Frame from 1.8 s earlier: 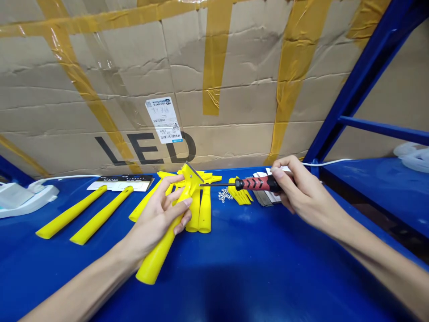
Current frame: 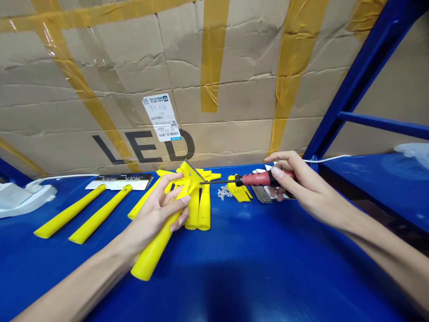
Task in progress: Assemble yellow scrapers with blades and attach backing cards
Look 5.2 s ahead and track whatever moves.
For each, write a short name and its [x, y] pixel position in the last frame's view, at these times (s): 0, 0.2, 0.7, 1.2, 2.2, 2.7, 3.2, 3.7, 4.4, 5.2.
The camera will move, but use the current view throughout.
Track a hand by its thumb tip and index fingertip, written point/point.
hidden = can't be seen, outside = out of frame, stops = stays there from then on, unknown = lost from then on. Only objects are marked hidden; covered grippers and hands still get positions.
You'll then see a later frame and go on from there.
yellow scraper with blade: [166, 228] [166, 229] [165, 229] [164, 226] [168, 228] [170, 233] [167, 228] [170, 232] [167, 232] [174, 235]
left hand: [196, 194]/[188, 179] [196, 196]/[188, 181] [195, 196]/[190, 180] [192, 193]/[186, 176] [195, 195]/[188, 180] [200, 198]/[192, 181] [196, 194]/[187, 177] [199, 198]/[190, 182] [198, 200]/[189, 181] [201, 201]/[195, 183]
right hand: [271, 170]/[265, 166] [272, 169]/[271, 162] [272, 167]/[275, 163] [271, 166]/[274, 170] [270, 172]/[275, 167] [276, 163]/[279, 166] [268, 178]/[272, 162] [272, 169]/[277, 165] [258, 183]/[264, 179] [271, 177]/[273, 171]

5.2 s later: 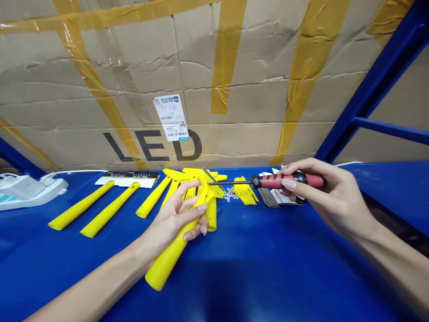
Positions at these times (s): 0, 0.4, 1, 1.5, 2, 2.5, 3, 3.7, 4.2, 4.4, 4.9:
yellow scraper with blade: [182, 235] [182, 236] [184, 230] [184, 234] [184, 237] [183, 234] [179, 228] [179, 230] [178, 229] [177, 232] [175, 226]
red and black screwdriver: [273, 182] [275, 181] [264, 180] [268, 177] [273, 181] [270, 182] [267, 183] [269, 186] [267, 181] [269, 186] [262, 184]
left hand: [210, 203]/[203, 184] [213, 204]/[205, 188] [210, 198]/[194, 180] [212, 199]/[199, 181] [213, 201]/[202, 181] [213, 200]/[202, 182] [207, 197]/[197, 176] [209, 200]/[200, 180] [207, 200]/[198, 179] [210, 205]/[199, 182] [205, 198]/[196, 177]
right hand: [282, 183]/[284, 176] [284, 181]/[285, 175] [285, 180]/[282, 163] [288, 173]/[291, 169] [292, 167]/[292, 173] [283, 184]/[288, 175] [281, 173]/[276, 177] [273, 175]/[276, 187] [277, 189]/[274, 176] [279, 180]/[272, 187] [280, 175]/[273, 173]

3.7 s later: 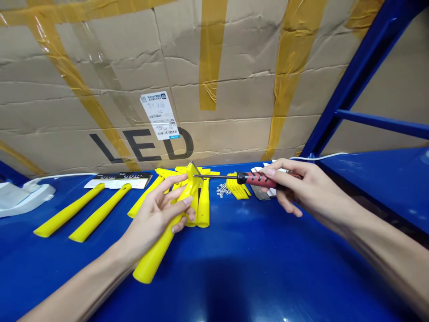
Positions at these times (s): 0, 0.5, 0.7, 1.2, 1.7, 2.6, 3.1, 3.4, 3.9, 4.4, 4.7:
red and black screwdriver: [257, 179] [255, 175] [257, 179] [250, 178] [253, 180] [253, 178] [252, 174] stops
right hand: [260, 168]/[264, 180] [264, 182]/[262, 170] [266, 173]/[260, 180] [267, 168]/[261, 167] [268, 165]/[265, 174] [272, 166]/[264, 166] [268, 178]/[266, 154] [270, 169]/[265, 155] [271, 171]/[272, 151] [276, 161]/[269, 161] [278, 161]/[273, 157]

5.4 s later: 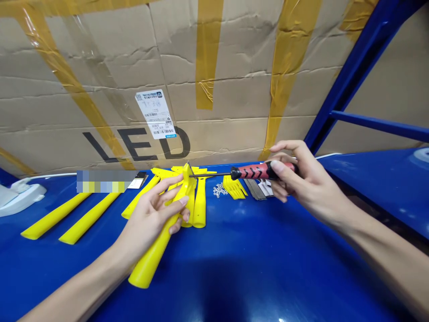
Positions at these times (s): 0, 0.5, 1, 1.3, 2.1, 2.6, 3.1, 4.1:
yellow scraper with blade: [165, 230] [168, 234] [158, 225] [160, 225] [161, 227] [162, 227] [163, 230] [156, 226]
red and black screwdriver: [251, 172] [255, 175] [247, 173] [246, 174] [251, 174] [251, 176] [255, 177] [250, 180]
left hand: [195, 196]/[186, 177] [199, 199]/[190, 180] [190, 191]/[181, 170] [192, 192]/[183, 172] [192, 195]/[187, 174] [191, 195]/[188, 176] [194, 199]/[189, 180] [191, 194]/[184, 175]
right hand: [272, 163]/[271, 153] [276, 158]/[269, 155] [264, 178]/[264, 150] [265, 164]/[263, 157] [265, 160]/[264, 170] [272, 158]/[268, 168] [269, 160]/[261, 172] [247, 186]/[242, 179]

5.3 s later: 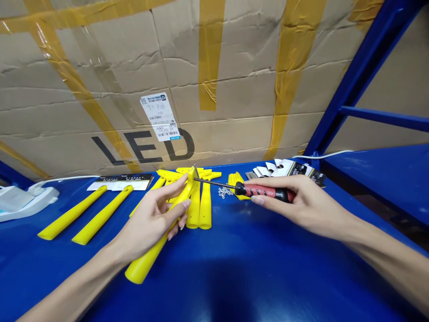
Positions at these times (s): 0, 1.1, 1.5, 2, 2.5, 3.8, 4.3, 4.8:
yellow scraper with blade: [164, 229] [175, 224] [184, 222] [221, 205] [219, 204] [206, 171] [209, 173] [213, 174]
red and black screwdriver: [255, 191] [267, 206] [271, 211] [276, 210] stops
black and white backing card: [305, 172] [305, 172] [305, 172] [304, 167] [287, 168] [249, 185] [248, 188] [242, 197]
left hand: [197, 200]/[190, 175] [201, 194]/[191, 176] [209, 193]/[205, 178] [240, 172]/[238, 184] [219, 170]/[224, 172] [199, 160]/[196, 161] [208, 163]/[204, 162] [198, 158]/[197, 154]

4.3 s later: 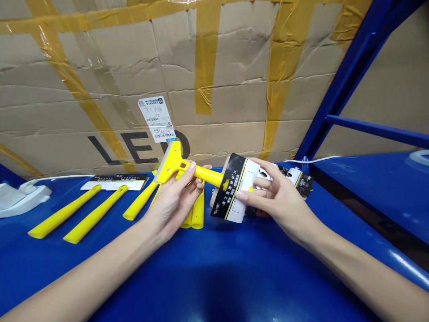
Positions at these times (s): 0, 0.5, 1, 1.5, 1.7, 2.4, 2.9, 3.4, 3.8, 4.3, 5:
yellow scraper with blade: [201, 174] [205, 175] [221, 183] [254, 221] [236, 197] [216, 198] [147, 193] [76, 207] [76, 212] [70, 206] [76, 208]
black and white backing card: [235, 188] [229, 196] [230, 196] [247, 174] [261, 162] [250, 170] [187, 159] [105, 171] [103, 180] [100, 179] [108, 178]
left hand: [200, 164]/[197, 163] [191, 159]/[190, 156] [204, 166]/[203, 159] [198, 161]/[222, 167] [218, 179]/[228, 176] [215, 203]/[216, 208] [131, 177]/[147, 182] [67, 178]/[65, 192] [78, 192]/[75, 199] [92, 199]/[81, 199] [150, 189]/[153, 182]
right hand: [235, 195]/[241, 164] [233, 199]/[224, 178] [235, 201]/[233, 183] [248, 176]/[249, 165] [258, 165]/[258, 153] [250, 173]/[249, 166] [182, 152]/[187, 153] [106, 164]/[110, 169] [101, 175]/[109, 173] [98, 160]/[104, 161] [176, 173]/[177, 177]

